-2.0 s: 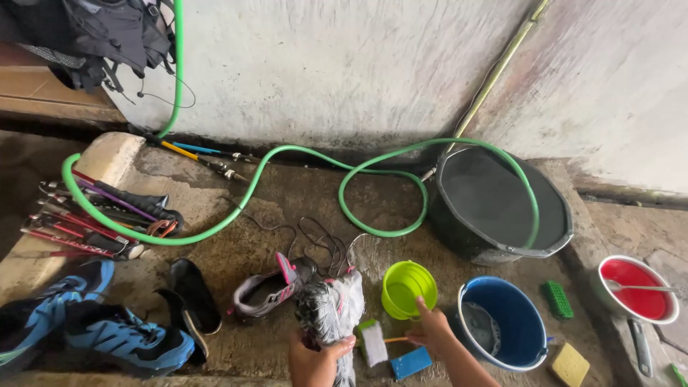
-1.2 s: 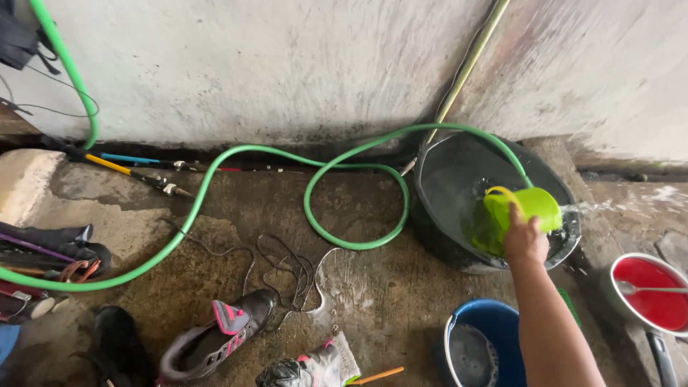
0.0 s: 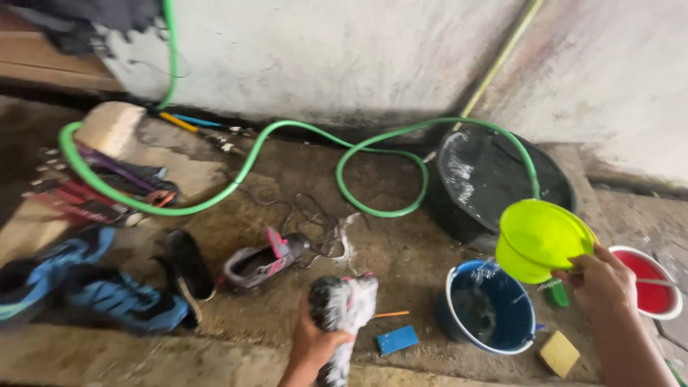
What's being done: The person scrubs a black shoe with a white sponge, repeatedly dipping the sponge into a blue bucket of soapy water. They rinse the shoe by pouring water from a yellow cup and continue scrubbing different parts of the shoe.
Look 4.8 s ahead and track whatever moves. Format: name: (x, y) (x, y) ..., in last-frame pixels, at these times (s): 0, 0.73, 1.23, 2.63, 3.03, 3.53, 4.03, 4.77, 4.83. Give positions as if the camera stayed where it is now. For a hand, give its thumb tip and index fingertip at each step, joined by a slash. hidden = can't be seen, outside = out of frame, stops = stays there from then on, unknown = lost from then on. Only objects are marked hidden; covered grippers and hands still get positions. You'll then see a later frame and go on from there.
black-soled grey and pink shoe: (341, 314) (335, 289) (337, 272) (327, 292) (328, 290) (318, 280) (322, 258) (343, 277) (345, 275)
small yellow-green bucket: (541, 241) (391, 272) (385, 264) (400, 270) (400, 270) (405, 272) stops
green and white scrubbing sponge: (362, 302) (362, 302) (362, 302) (362, 302) (362, 302) (363, 294) (357, 302) (368, 284) (366, 285)
left hand: (349, 336)/(314, 290) (346, 306)/(321, 265) (340, 313)/(313, 279) (328, 289)/(326, 297) (326, 296)/(326, 301) (310, 288)/(315, 296) (313, 276)/(318, 263) (342, 323)/(345, 289) (342, 328)/(345, 292)
right hand: (565, 266)/(580, 254) (419, 283)/(432, 251) (414, 276)/(419, 242) (398, 283)/(423, 299) (404, 284)/(419, 287) (347, 301)/(350, 279) (347, 301)/(354, 299) (365, 300)/(373, 262) (363, 306)/(364, 273)

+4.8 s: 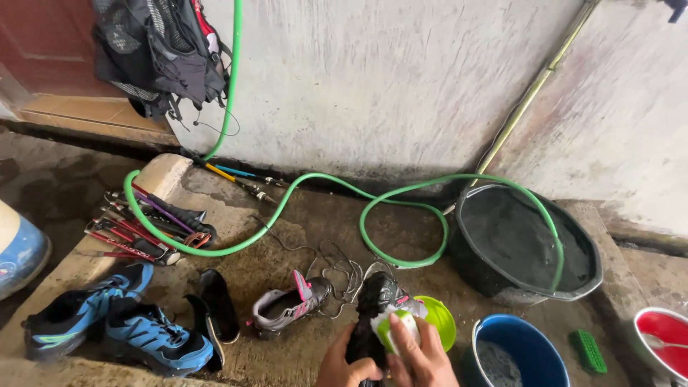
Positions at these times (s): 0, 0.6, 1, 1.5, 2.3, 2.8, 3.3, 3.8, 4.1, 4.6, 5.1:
black-soled grey and pink shoe: (375, 319) (389, 342) (385, 335) (375, 325) (383, 325) (383, 335) (387, 340) (382, 337) (377, 326) (384, 344) (388, 340)
green and white scrubbing sponge: (396, 330) (421, 305) (412, 310) (387, 339) (385, 342) (400, 327) (420, 323) (414, 308) (384, 338) (406, 317) (426, 303)
left hand: (373, 372)/(374, 337) (376, 382)/(376, 348) (383, 379)/(386, 352) (374, 357)/(375, 339) (370, 360)/(382, 342) (376, 372)/(380, 342) outside/(380, 344) (377, 374)/(379, 342) (370, 363)/(376, 345) (385, 381)/(387, 356) (384, 370)/(391, 344)
right hand: (392, 352)/(393, 317) (422, 320)/(421, 291) (415, 320)/(423, 289) (387, 359)/(393, 323) (381, 363)/(380, 323) (395, 346)/(398, 310) (423, 314)/(429, 297) (415, 317)/(424, 286) (378, 356)/(378, 313) (410, 325)/(412, 288) (427, 309)/(435, 279)

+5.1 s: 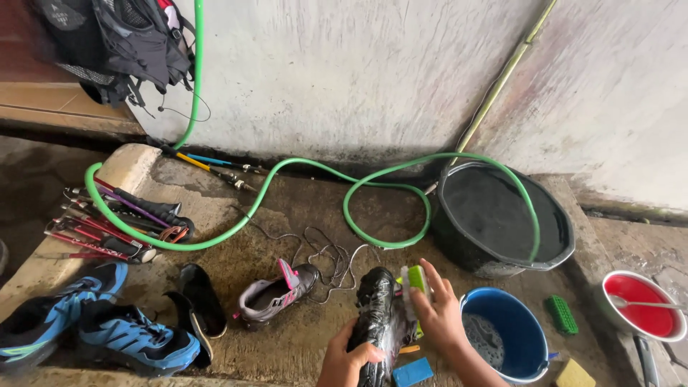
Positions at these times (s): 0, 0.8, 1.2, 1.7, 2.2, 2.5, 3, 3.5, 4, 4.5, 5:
black-soled grey and pink shoe: (380, 322) (370, 317) (373, 319) (377, 330) (386, 364) (381, 345) (376, 320) (373, 321) (363, 322) (363, 321) (368, 333)
green and white scrubbing sponge: (414, 284) (371, 340) (362, 367) (369, 346) (396, 314) (378, 333) (365, 360) (369, 365) (373, 354) (374, 347) (376, 332)
left hand: (376, 352)/(382, 326) (356, 323)/(372, 322) (353, 313)/(363, 340) (368, 323)/(374, 346) (381, 335)/(386, 356) (371, 336)/(377, 345) (360, 319)/(365, 337) (358, 312)/(364, 338) (341, 313)/(363, 333) (340, 311)/(367, 333) (354, 322)/(367, 333)
right hand: (416, 289)/(422, 260) (375, 365)/(367, 331) (356, 382)/(343, 353) (371, 372)/(360, 322) (400, 327)/(399, 290) (371, 348)/(374, 307) (366, 378)/(364, 331) (372, 383)/(363, 338) (375, 372)/(363, 327) (370, 365)/(366, 318) (373, 348)/(373, 311)

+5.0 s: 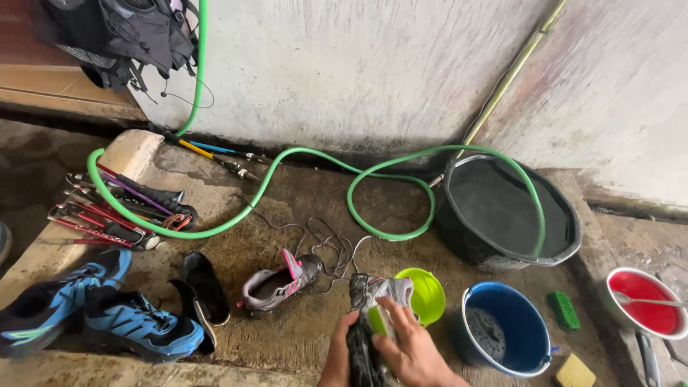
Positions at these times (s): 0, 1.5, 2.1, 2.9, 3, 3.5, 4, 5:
black-soled grey and pink shoe: (371, 322) (384, 328) (399, 323) (357, 338) (354, 332) (361, 337) (361, 331) (338, 309)
green and white scrubbing sponge: (380, 322) (411, 292) (440, 289) (369, 333) (362, 334) (391, 315) (422, 302) (368, 329)
left hand: (358, 312)/(370, 322) (387, 349)/(391, 336) (394, 369)/(386, 319) (382, 332)/(355, 322) (367, 330)/(349, 327) (385, 360)/(360, 309) (378, 359)/(358, 302) (337, 311)/(335, 297)
right hand: (376, 337)/(377, 301) (412, 295)/(409, 276) (441, 285)/(447, 268) (367, 341)/(380, 308) (358, 353)/(365, 316) (387, 323)/(394, 289) (425, 283)/(423, 273) (365, 341)/(365, 310)

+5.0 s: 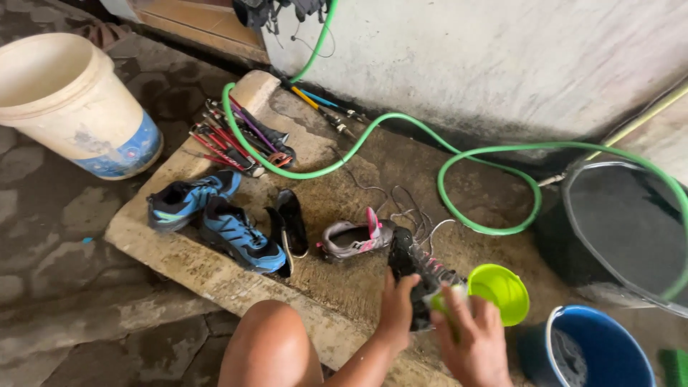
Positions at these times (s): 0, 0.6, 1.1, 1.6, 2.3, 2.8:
black-soled grey and pink shoe: (417, 276) (405, 277) (401, 299) (385, 273) stops
small yellow-green bucket: (498, 295) (498, 295) (494, 297) (473, 264) (280, 243) (280, 238)
green and white scrubbing sponge: (447, 304) (447, 296) (436, 341) hidden hidden hidden
blue and black sneaker: (243, 236) (243, 236) (243, 236) (243, 236) (238, 222) (272, 226)
left hand: (415, 278)/(413, 265) (420, 286)/(391, 262) (410, 298)/(385, 273) (350, 291)/(341, 277) (267, 244)/(242, 217) (186, 211)/(173, 194)
right hand: (436, 315)/(446, 286) (445, 298)/(453, 276) (477, 316)/(499, 299) (475, 291)/(479, 285) (279, 267)/(285, 243) (259, 259)/(278, 236)

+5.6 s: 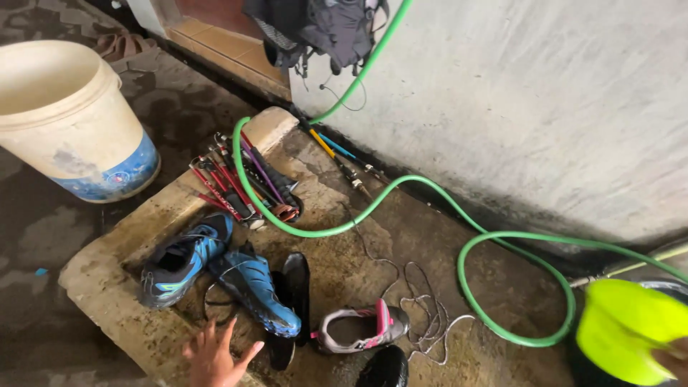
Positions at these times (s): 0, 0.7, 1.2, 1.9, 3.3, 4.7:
black-soled grey and pink shoe: (384, 370) (384, 370) hidden hidden outside outside
small yellow-green bucket: (634, 333) (456, 249) (363, 272) (189, 308) outside outside
left hand: (259, 341)/(235, 317) (258, 337)/(234, 323) (253, 336)/(225, 319) (255, 341)/(233, 306) outside outside
right hand: (649, 347)/(663, 338) (482, 249)/(489, 234) (399, 258)/(399, 248) (314, 291)/(314, 294) outside outside

